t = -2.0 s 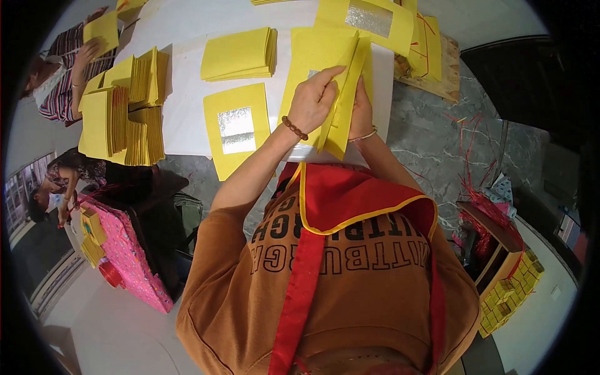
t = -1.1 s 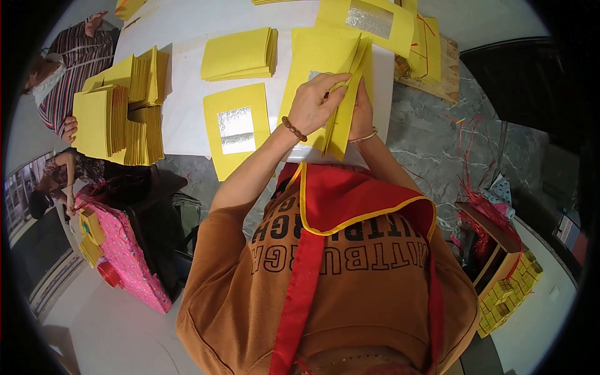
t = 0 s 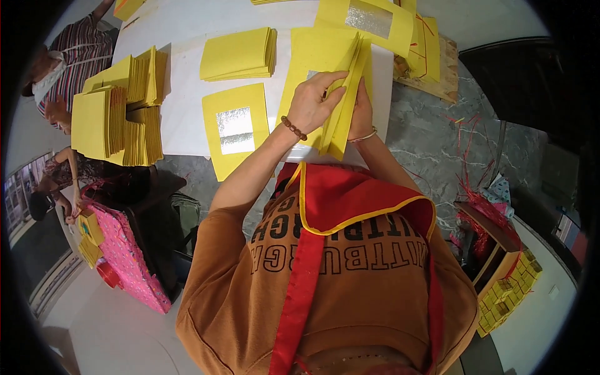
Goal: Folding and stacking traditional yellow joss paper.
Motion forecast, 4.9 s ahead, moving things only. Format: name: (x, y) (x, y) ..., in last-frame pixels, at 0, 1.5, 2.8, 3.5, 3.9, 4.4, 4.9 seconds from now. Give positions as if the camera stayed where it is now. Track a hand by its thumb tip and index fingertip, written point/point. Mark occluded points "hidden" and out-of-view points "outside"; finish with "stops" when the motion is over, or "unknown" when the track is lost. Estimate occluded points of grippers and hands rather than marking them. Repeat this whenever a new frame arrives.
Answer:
sheaf of yellow joss paper with silver foil: (342, 94) (341, 93) (338, 93) (334, 92) stops
left hand: (343, 91)/(344, 75) (351, 99)/(347, 75) (346, 96)/(342, 79) (344, 98)/(340, 79) (328, 97)/(337, 77) (344, 101)/(335, 79) (343, 101)/(335, 80)

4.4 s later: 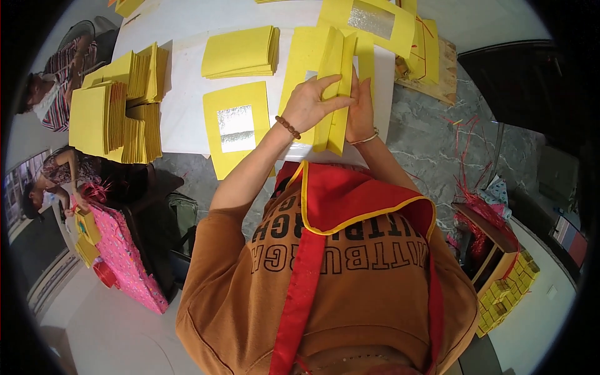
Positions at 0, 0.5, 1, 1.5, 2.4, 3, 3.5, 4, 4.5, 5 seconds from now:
sheaf of yellow joss paper with silver foil: (333, 89) (334, 89) (323, 86) (329, 83) (180, 80) (150, 88) (228, 63) (333, 73) (342, 83) (340, 104)
yellow joss sheet with foil and orange stripe: hidden hidden hidden hidden (325, 88) (325, 88) (325, 88) (336, 87) (345, 86) (341, 103)
left hand: (347, 100)/(338, 78) (346, 100)/(338, 79) (324, 92)/(320, 84) (332, 97)/(339, 77) (157, 67)/(140, 42) (124, 83)/(106, 65) (226, 55)/outside (362, 94)/(371, 59) (287, 73)/(294, 49) (303, 115)/(318, 105)
right hand: (367, 78)/(342, 63) (371, 79)/(343, 65) (352, 87)/(345, 71) (349, 88)/(341, 72) (321, 97)/(314, 83) (256, 117)/(249, 114) (316, 78)/(313, 60) (386, 71)/(358, 64) (378, 88)/(362, 78) (381, 116)/(384, 94)

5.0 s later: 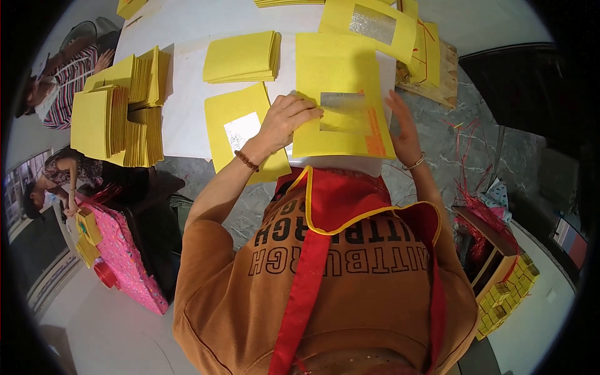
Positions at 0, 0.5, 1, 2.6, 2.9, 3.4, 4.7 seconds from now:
sheaf of yellow joss paper with silver foil: (341, 111) (338, 109) (343, 83) (341, 107) (347, 87) (343, 86) (341, 85)
left hand: (305, 121)/(320, 111) (320, 121)/(325, 107) (318, 88)/(310, 90) (318, 125)/(322, 114) (320, 97)/(313, 96) (315, 88)/(301, 74) (344, 106)/(355, 85)
right hand: (382, 123)/(385, 100) (363, 123)/(361, 114) (366, 98)/(377, 78) (372, 117)/(370, 113) (373, 97)/(377, 87) (370, 94)/(385, 81) (383, 96)/(383, 90)

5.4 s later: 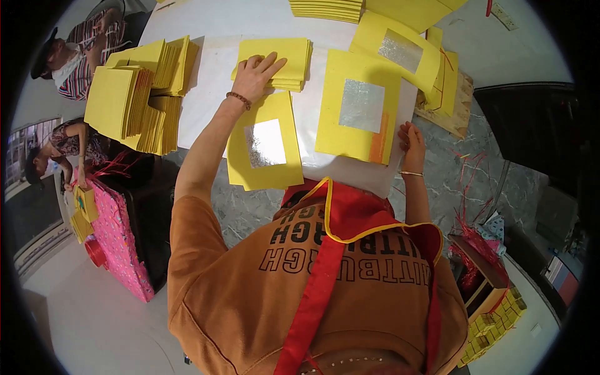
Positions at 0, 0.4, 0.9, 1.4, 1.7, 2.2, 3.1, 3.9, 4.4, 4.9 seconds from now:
sheaf of yellow joss paper with silver foil: (264, 142) (264, 142) (264, 142) (262, 144) (260, 147) (305, 135) (373, 130) stops
left hand: (269, 84)/(285, 59) (270, 87)/(285, 59) (264, 83)/(270, 49) (238, 131)/(223, 123) (240, 137)/(236, 125) (272, 105)/(263, 71) (385, 150)/(373, 93) (380, 152)/(380, 113) (369, 131)/(366, 128) (374, 138)/(373, 129)
right hand: (411, 127)/(406, 122) (404, 127)/(402, 121) (338, 142)/(336, 121) (283, 165)/(281, 143) (284, 160)/(285, 134) (332, 130)/(322, 117) (413, 117)/(386, 99) (411, 113)/(384, 97) (409, 111)/(383, 95) (399, 111)/(383, 99)

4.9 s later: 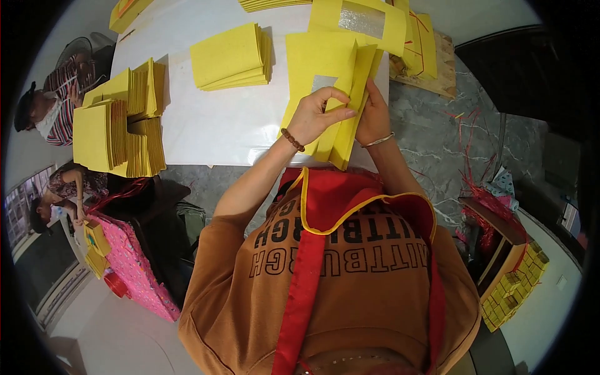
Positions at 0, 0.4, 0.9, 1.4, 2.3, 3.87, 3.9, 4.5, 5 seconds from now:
left hand: (350, 113)/(346, 104) (354, 114)/(348, 99) (345, 107)/(350, 91) (352, 112)/(348, 94) (354, 115)/(348, 87) (332, 105)/(335, 96) (333, 104)/(337, 93) (349, 111)/(345, 89) (335, 103)/(336, 94)

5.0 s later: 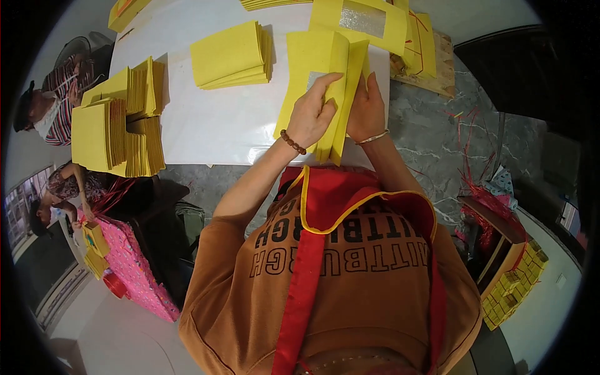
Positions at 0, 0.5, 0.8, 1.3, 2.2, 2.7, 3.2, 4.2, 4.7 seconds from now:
sheaf of yellow joss paper with silver foil: (337, 97) (338, 97) (337, 97) (336, 96) (336, 96) (333, 96) (333, 96) (336, 90) (361, 82)
left hand: (337, 102)/(337, 92) (350, 108)/(345, 88) (343, 103)/(340, 94) (333, 100)/(339, 87) (342, 109)/(340, 88) (328, 106)/(340, 84) (348, 113)/(347, 91) (304, 78)/(289, 57) (323, 78)/(350, 59)
right hand: (372, 74)/(348, 61) (373, 74)/(347, 62) (370, 74)/(346, 61) (365, 76)/(347, 64) (365, 74)/(343, 63) (365, 79)/(345, 68) (364, 76)/(342, 67) (380, 82)/(362, 70) (383, 79)/(381, 64)

